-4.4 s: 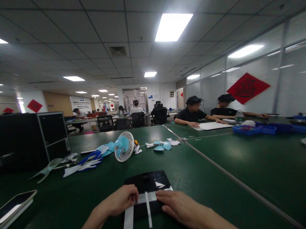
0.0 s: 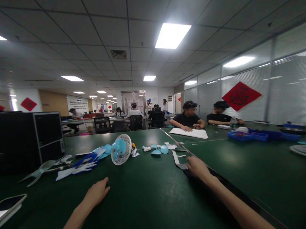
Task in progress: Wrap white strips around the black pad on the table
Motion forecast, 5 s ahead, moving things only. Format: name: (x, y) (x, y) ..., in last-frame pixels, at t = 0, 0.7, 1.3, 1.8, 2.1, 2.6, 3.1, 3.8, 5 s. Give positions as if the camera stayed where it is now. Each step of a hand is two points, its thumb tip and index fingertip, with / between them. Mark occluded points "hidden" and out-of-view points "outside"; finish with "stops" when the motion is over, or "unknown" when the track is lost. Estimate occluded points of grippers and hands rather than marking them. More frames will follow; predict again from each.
black pad: (227, 190) (225, 192) (162, 203) (147, 203) (147, 203) (146, 201) (144, 195) stops
joined white strips: hidden (176, 159) (176, 159) (176, 159) (176, 158) (179, 156) (180, 144) (147, 165) (143, 203)
left hand: (108, 188)/(109, 184) (108, 188)/(109, 183) (113, 183)/(113, 182) (132, 202)/(131, 182) (132, 203)/(130, 182) (131, 201)/(129, 182) (129, 196)/(126, 179) (123, 177)/(124, 174) (129, 208)/(122, 211)

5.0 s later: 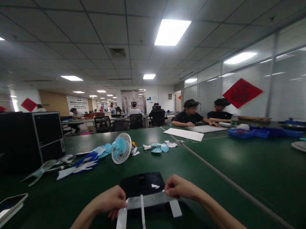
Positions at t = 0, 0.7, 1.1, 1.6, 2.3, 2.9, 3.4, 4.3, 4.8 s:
left hand: (130, 206)/(123, 208) (127, 202)/(123, 206) (126, 202)/(123, 203) (130, 201)/(143, 203) (133, 200)/(142, 204) (134, 200)/(141, 204) (130, 202)/(142, 205) (127, 202)/(132, 202) (114, 180)/(116, 182)
right hand: (169, 194)/(168, 196) (165, 190)/(163, 192) (165, 191)/(163, 191) (162, 190)/(160, 190) outside/(139, 214) outside/(138, 205) (152, 222)/(144, 200) (160, 195)/(154, 191) (143, 182)/(141, 178)

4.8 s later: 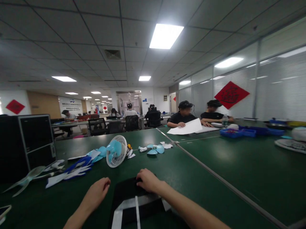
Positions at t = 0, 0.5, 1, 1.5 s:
black pad: (136, 199) (169, 184) (207, 188) (208, 188)
joined white strips: (138, 201) (166, 181) (197, 181) (198, 181)
right hand: (138, 185)/(137, 181) (174, 170)/(174, 169) (210, 175)/(212, 177) (223, 192)/(228, 197)

